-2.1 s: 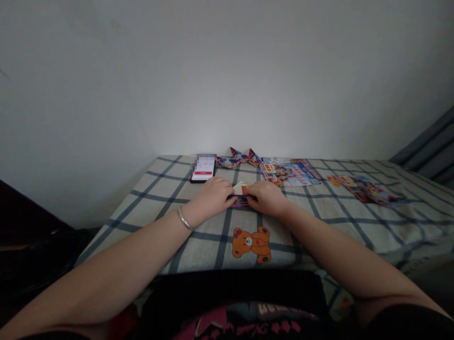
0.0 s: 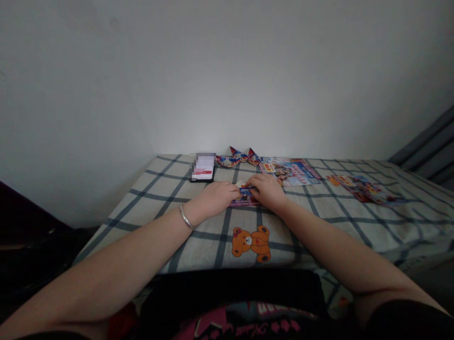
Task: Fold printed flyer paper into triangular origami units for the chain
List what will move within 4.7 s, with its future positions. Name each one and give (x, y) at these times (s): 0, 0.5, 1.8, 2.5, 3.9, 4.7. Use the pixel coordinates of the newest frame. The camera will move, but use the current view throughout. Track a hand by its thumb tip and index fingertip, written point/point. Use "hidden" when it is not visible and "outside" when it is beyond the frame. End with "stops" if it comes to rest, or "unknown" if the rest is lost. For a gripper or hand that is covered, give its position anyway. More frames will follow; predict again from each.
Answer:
left hand: (234, 198)/(240, 199) (233, 198)/(239, 198) (217, 197)/(222, 200) (217, 196)/(221, 200) (236, 200)/(239, 183) (232, 187)/(238, 170)
right hand: (251, 190)/(246, 188) (253, 196)/(245, 198) (271, 193)/(264, 196) (265, 191)/(258, 196) (253, 199)/(245, 192) (256, 189)/(253, 187)

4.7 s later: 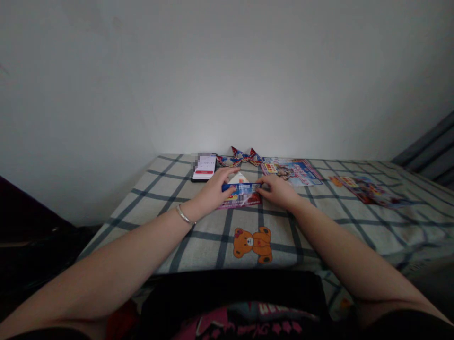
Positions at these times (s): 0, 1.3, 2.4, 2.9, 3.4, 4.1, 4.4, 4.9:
left hand: (233, 188)/(239, 170) (234, 197)/(241, 204) (236, 200)/(239, 200) (232, 199)/(237, 201) unknown
right hand: (258, 189)/(254, 187) (258, 194)/(255, 196) (257, 199)/(250, 198) (260, 195)/(249, 192) (259, 190)/(252, 180) (262, 188)/(258, 191) stops

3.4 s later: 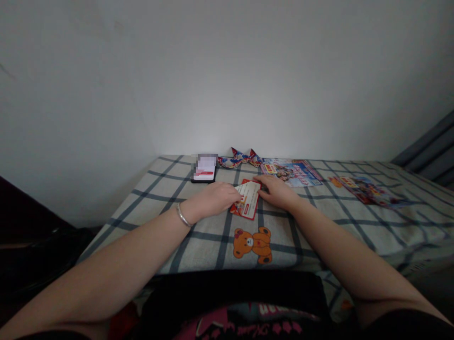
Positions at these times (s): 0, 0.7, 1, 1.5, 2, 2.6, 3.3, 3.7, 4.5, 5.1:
right hand: (258, 191)/(252, 181) (261, 189)/(258, 192) (262, 188)/(258, 189) (260, 187)/(258, 189) (252, 210)/(248, 200) (251, 200)/(251, 201) (250, 193)/(251, 193) stops

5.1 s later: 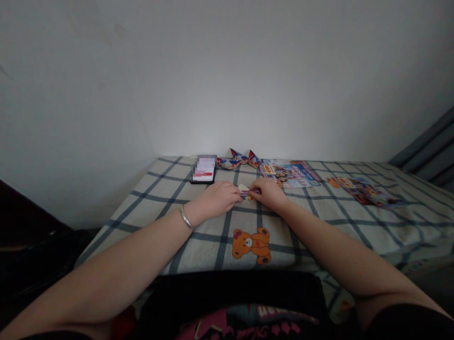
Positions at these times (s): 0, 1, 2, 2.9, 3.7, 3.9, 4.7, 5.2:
left hand: (235, 201)/(241, 203) (219, 198)/(221, 203) (235, 205)/(243, 202) (234, 205)/(241, 202) (234, 205)/(241, 202) (234, 205)/(241, 202) (234, 201)/(235, 200) (235, 201)/(240, 199)
right hand: (248, 193)/(250, 193) (249, 193)/(250, 193) (253, 197)/(250, 199) (261, 198)/(256, 202) (270, 198)/(264, 201) (273, 196)/(267, 200) (253, 196)/(251, 186) (252, 197)/(246, 187)

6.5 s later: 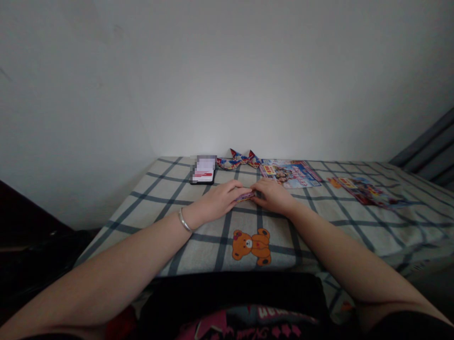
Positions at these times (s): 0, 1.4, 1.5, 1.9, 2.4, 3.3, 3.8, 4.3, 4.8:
folded printed flyer paper: (247, 195) (243, 196) (244, 196) (244, 195) (244, 195) (239, 191) stops
left hand: (238, 200)/(250, 192) (236, 200)/(243, 189) (236, 200)/(243, 189) (237, 199)/(242, 193) (239, 199)/(241, 195) (238, 212)/(245, 207) (236, 210)/(245, 207) (240, 211)/(248, 204) (242, 210)/(248, 203)
right hand: (253, 198)/(250, 193) (254, 201)/(252, 198) (253, 200)/(252, 198) (252, 199)/(251, 198) (250, 199)/(249, 199) (251, 200)/(250, 196) (248, 198)/(250, 198) (251, 195)/(253, 192) (251, 197)/(250, 184)

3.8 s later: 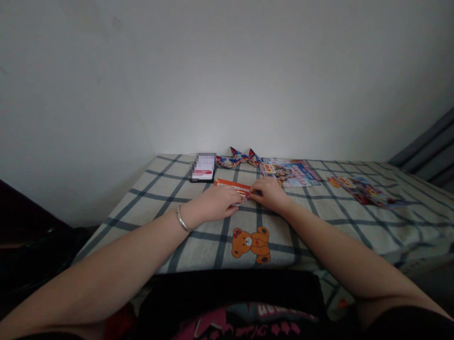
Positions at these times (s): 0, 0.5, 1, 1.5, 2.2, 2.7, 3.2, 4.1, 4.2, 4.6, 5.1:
left hand: (236, 208)/(244, 205) (239, 209)/(247, 203) (242, 208)/(247, 201) (234, 206)/(245, 205) (235, 208)/(243, 205) (233, 210)/(244, 203) (231, 209)/(241, 203) (238, 193)/(237, 190) (235, 190)/(237, 184) (234, 193)/(241, 190) (228, 190)/(238, 187)
right hand: (247, 197)/(249, 196) (250, 194)/(252, 190) (250, 196)/(250, 182) (255, 193)/(251, 180) (252, 194)/(246, 185) (250, 195)/(246, 184) (250, 197)/(246, 186) (251, 192)/(249, 192) (252, 190)/(250, 190) (253, 187)/(252, 187) (246, 200)/(243, 191)

